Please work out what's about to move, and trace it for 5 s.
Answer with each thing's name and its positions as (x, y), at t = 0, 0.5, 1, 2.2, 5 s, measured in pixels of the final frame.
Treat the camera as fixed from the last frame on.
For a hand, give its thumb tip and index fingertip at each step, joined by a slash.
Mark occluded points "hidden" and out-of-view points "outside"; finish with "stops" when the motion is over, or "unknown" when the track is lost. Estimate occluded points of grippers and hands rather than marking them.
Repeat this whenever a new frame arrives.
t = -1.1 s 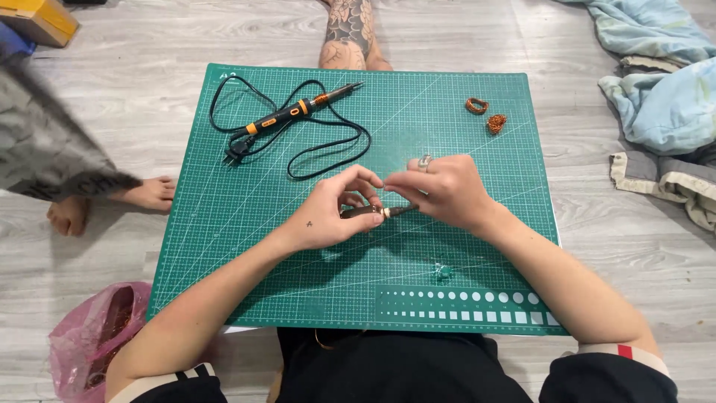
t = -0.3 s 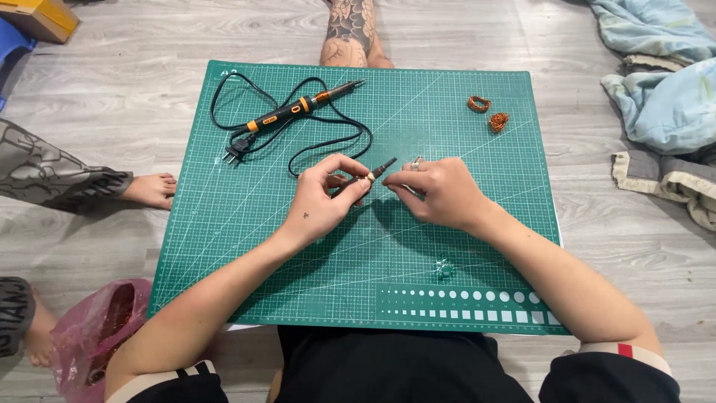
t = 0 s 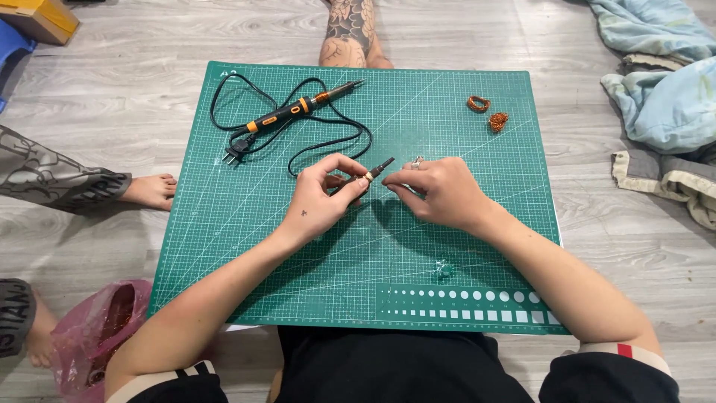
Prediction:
brown-handled screwdriver-like tool: (366, 179) (367, 182) (361, 171) (369, 189) (378, 197)
left hand: (362, 182)/(367, 172) (364, 185)/(368, 176) (359, 174)/(362, 166) (371, 200)/(369, 187) (382, 205)/(381, 193)

